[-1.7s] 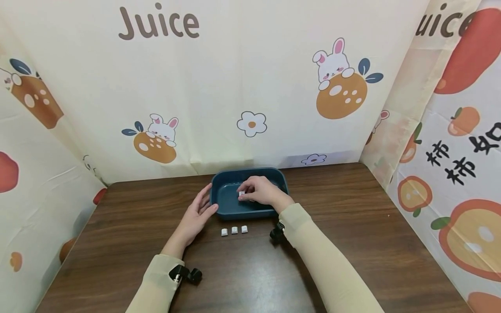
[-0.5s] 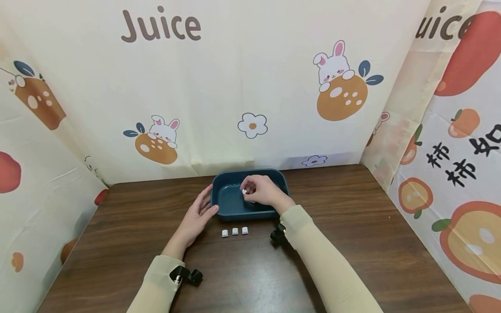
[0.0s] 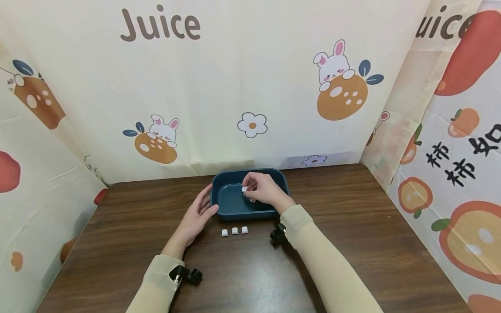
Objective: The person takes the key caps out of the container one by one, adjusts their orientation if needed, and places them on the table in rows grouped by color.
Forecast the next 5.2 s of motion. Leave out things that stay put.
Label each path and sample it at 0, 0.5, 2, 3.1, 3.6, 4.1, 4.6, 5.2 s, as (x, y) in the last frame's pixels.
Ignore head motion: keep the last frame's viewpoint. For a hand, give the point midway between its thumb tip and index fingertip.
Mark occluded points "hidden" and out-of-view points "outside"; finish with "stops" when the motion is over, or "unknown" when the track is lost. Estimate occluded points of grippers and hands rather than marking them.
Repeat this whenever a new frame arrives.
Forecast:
white key cap: (244, 189) (243, 189) (255, 201) (254, 229) stops
right hand: (243, 191) (242, 191) (252, 205) (253, 233) stops

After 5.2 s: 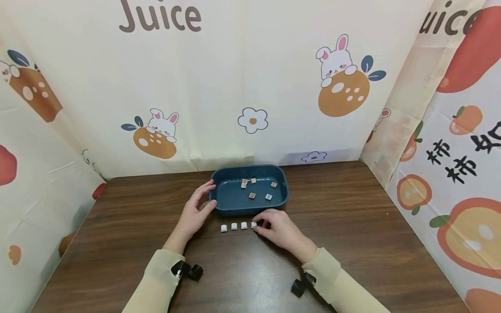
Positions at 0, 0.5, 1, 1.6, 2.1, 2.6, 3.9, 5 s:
white key cap: (268, 197) (268, 197) (268, 197) (268, 197) hidden hidden (251, 193) (249, 187)
right hand: (253, 227) (254, 227) (254, 231) (256, 202) (254, 192) (256, 197) (249, 193) (246, 189)

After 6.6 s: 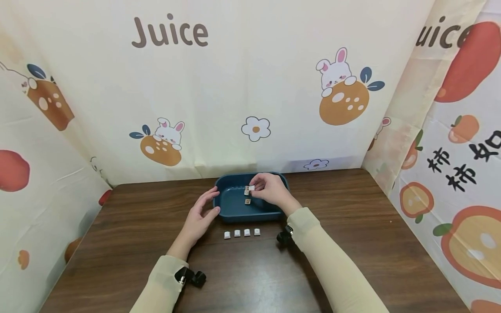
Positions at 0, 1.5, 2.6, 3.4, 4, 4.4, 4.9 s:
white key cap: (252, 188) (263, 204) (267, 230) stops
right hand: (251, 190) (260, 208) (266, 234) stops

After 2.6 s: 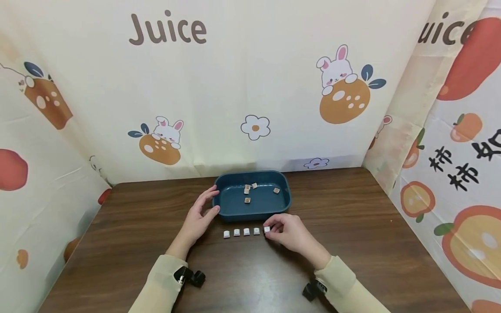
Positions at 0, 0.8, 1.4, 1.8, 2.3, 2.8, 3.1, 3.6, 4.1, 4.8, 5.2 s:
right hand: (265, 233) (265, 233) (267, 232) (267, 232) (267, 233) (271, 232) (272, 232) (268, 224) (258, 197) (244, 178) (242, 184)

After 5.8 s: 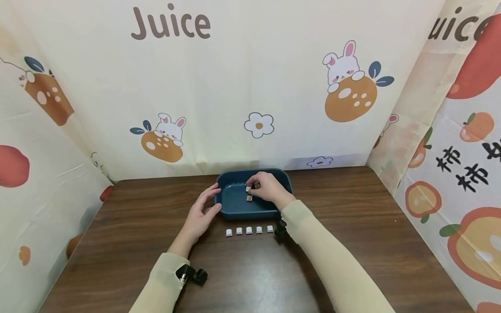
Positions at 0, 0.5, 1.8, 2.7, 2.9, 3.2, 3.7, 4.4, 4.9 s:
pale yellow key cap: (248, 189) (250, 191) (247, 188) (247, 185) (246, 184) (246, 180) (246, 184) (241, 209) (235, 230)
right hand: (247, 189) (247, 193) (245, 189) (245, 187) (244, 187) (244, 183) (243, 186) (239, 211) (232, 233)

